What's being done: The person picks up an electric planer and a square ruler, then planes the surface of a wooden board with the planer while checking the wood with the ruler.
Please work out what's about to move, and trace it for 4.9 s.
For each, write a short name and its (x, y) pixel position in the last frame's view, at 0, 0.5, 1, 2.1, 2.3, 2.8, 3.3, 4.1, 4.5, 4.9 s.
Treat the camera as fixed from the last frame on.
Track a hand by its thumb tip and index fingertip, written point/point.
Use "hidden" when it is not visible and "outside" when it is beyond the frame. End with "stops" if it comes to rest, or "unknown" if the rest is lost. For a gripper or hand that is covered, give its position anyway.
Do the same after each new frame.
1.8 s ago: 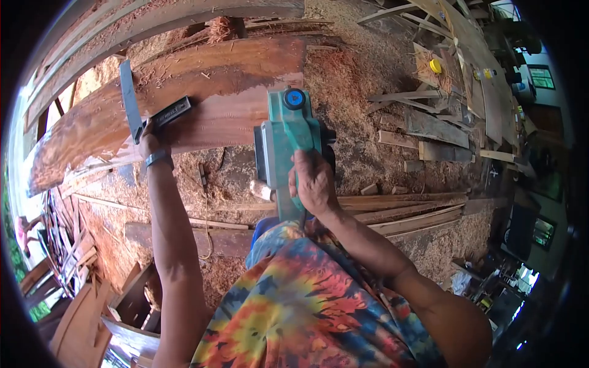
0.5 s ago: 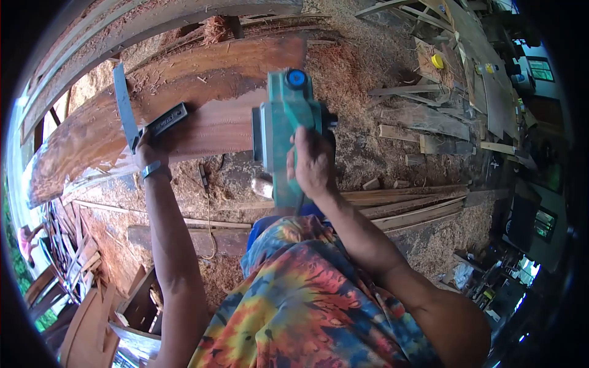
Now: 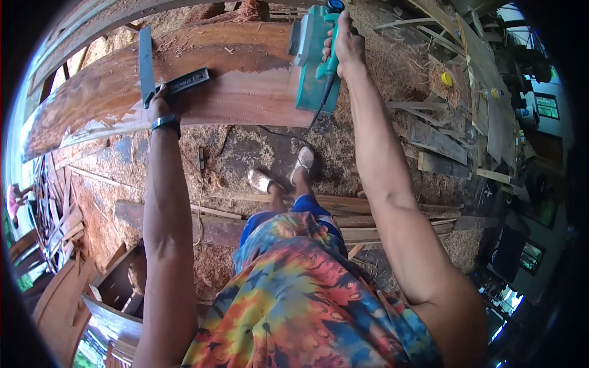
teal electric planer: (318, 51) (296, 135) (271, 55) (247, 57) (284, 102) (221, 72) (218, 64) (419, 133) (417, 139) (415, 133)
metal L-shaped square ruler: (151, 92) (151, 96) (151, 94) (143, 110) (140, 115) (157, 218) (183, 223) (273, 131) (262, 138) (268, 135)
left hand: (165, 85)/(165, 84) (165, 86)/(166, 86) (165, 84)/(164, 85) (151, 96)/(151, 93) (144, 109)/(144, 106) (162, 215)/(161, 210) (195, 213)/(189, 213) (279, 136)/(276, 132) (271, 141)/(265, 134) (277, 138)/(274, 134)
right hand: (346, 15)/(332, 36) (319, 142)/(305, 156) (278, 19)/(275, 45) (246, 33)/(244, 59) (308, 97)/(298, 119) (232, 54)/(235, 81) (201, 41)/(213, 59) (435, 140)/(424, 142) (429, 145)/(422, 153) (428, 140)/(419, 145)

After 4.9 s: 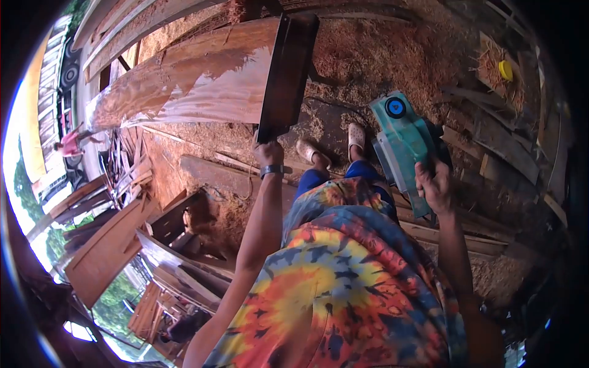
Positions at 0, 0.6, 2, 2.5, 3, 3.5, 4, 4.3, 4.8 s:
teal electric planer: (406, 147) (403, 155) (422, 167) (422, 157) (419, 150) (417, 157) (416, 158) (414, 152) (374, 109)
metal L-shaped square ruler: (263, 129) (265, 126) (269, 126) (267, 126) (266, 126) (268, 126) (268, 127) (268, 126) (220, 149)
left hand: (272, 132)/(269, 128) (272, 132)/(272, 125) (273, 129)/(272, 124) (272, 128)/(272, 124) (274, 127)/(272, 122) (274, 128)/(272, 124) (272, 131)/(272, 125) (272, 137)/(270, 125) (232, 147)/(228, 143)
right hand: (418, 163)/(415, 164) (420, 161)/(413, 160) (416, 172)/(420, 179) (418, 165)/(421, 172) (416, 159)/(421, 165) (415, 165)/(419, 171) (413, 162)/(417, 169) (412, 152)/(417, 158) (394, 111)/(384, 112)

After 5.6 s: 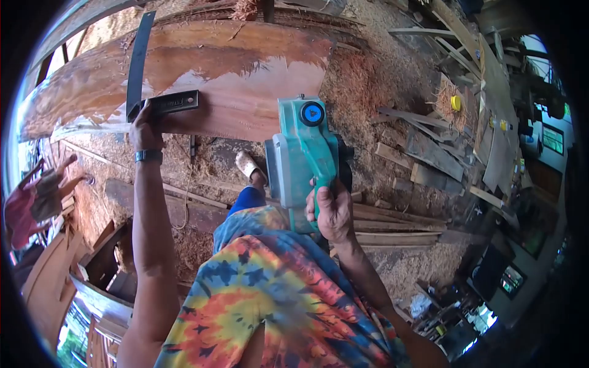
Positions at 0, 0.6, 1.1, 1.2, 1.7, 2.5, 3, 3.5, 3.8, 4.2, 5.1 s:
teal electric planer: (307, 161) (292, 78) (276, 133) (272, 147) (249, 63) (300, 96) (307, 86) (233, 133) (187, 70) (235, 90) (231, 41)
metal L-shaped square ruler: (136, 107) (141, 105) (139, 106) (139, 107) (139, 105) (140, 106) (139, 107) (112, 138) (119, 173) (144, 211) (179, 255)
left hand: (147, 106)/(150, 100) (151, 102)/(156, 98) (152, 104)/(155, 100) (151, 105)/(154, 100) (150, 102)/(154, 99) (156, 106)/(161, 101) (150, 105)/(154, 100) (119, 133)/(122, 126) (125, 166)/(127, 160) (148, 203)/(150, 199) (182, 246)/(180, 243)
right hand: (324, 186)/(312, 184) (317, 66)/(301, 83) (299, 151)/(287, 158) (290, 173)/(281, 176) (257, 28)/(251, 58) (322, 94)/(311, 113) (343, 73)/(322, 87) (252, 152)/(254, 156) (182, 42)/(196, 63) (245, 62)/(255, 87) outside/(240, 27)

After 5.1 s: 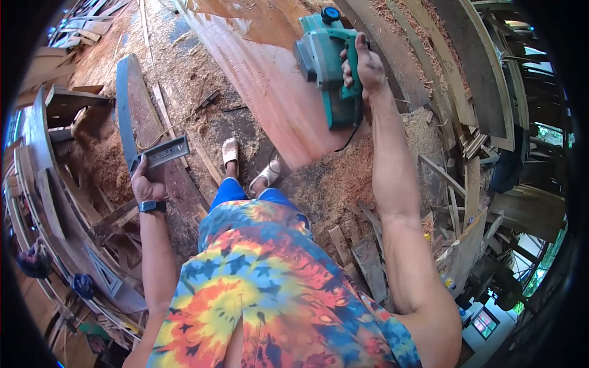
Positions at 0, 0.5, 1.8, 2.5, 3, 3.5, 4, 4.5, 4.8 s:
teal electric planer: (332, 63) (287, 136) (330, 170) (337, 179) (330, 181) (332, 180) (337, 181) (308, 175) (279, 158)
metal L-shaped square ruler: (134, 159) (143, 152) (210, 73) (216, 80) (223, 80) stops
left hand: (144, 155)/(144, 151) (150, 148)/(151, 145) (208, 87)/(218, 75) (219, 88)/(224, 81) stops
right hand: (363, 38)/(345, 60) (304, 158)/(289, 166) (362, 184)/(344, 182) (357, 192)/(342, 194) (360, 191)/(343, 185) (359, 192)/(342, 185) (355, 193)/(340, 194) (327, 196)/(311, 196) (296, 183)/(286, 185)

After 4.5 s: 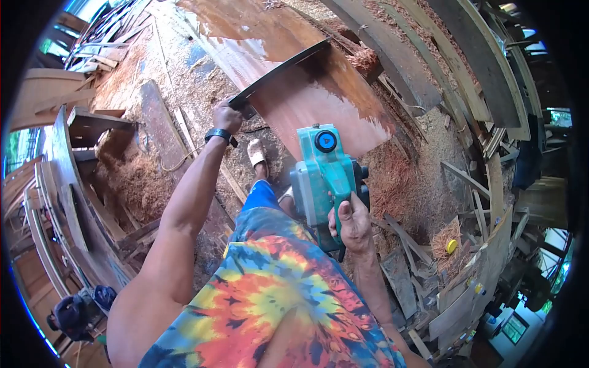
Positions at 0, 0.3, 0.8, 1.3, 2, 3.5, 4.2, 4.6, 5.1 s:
teal electric planer: (327, 182) (298, 167) (252, 91) (219, 20) (329, 172) (323, 168) (247, 76) (227, 53) (295, 150)
metal L-shaped square ruler: (239, 99) (242, 100) (174, 105) (160, 100) (230, 98) (241, 109) (162, 142) (159, 142) (177, 142)
left hand: (239, 108)/(245, 97) (238, 109)/(244, 99) (185, 101)/(183, 100) (169, 98)/(168, 97) (235, 104)/(235, 99) (238, 120)/(246, 106) (170, 138)/(169, 140) (168, 138)/(167, 138) (187, 138)/(185, 141)
right hand: (346, 200)/(332, 203) (315, 189)/(307, 194) (263, 86)/(263, 108) outside/(217, 13) (349, 187)/(340, 193) (343, 185)/(332, 192) (253, 60)/(256, 86) (217, 29)/(228, 45) (308, 178)/(312, 179)

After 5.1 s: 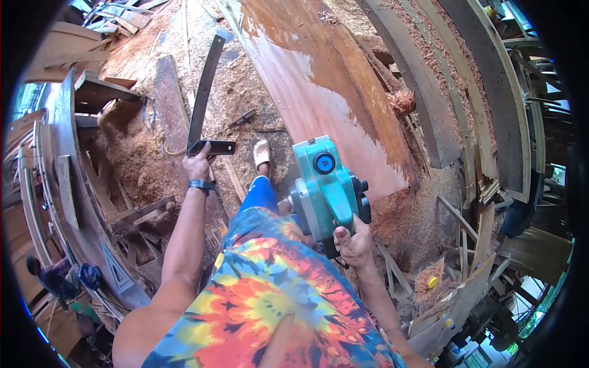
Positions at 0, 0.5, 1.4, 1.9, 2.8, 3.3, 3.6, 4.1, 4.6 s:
teal electric planer: (328, 193) (263, 64) (234, 8) (322, 137) (261, 11) outside (269, 58) (248, 30) outside
metal L-shaped square ruler: (196, 144) (175, 126) (151, 84) (219, 35) (203, 29) (151, 77) (154, 100) (157, 77) (148, 53)
left hand: (208, 142)/(204, 143) (184, 123)/(183, 125) (160, 82)/(159, 83) (216, 45)/(225, 34) (213, 31)/(212, 27) (163, 71)/(161, 73) (164, 96)/(162, 98) (165, 74)/(163, 77) (154, 50)/(153, 53)
right hand: (339, 227)/(335, 220) (265, 63)/(271, 84) outside/(241, 13) (343, 170)/(333, 179) outside/(276, 20) outside (289, 64)/(281, 81) (256, 28)/(257, 54) outside

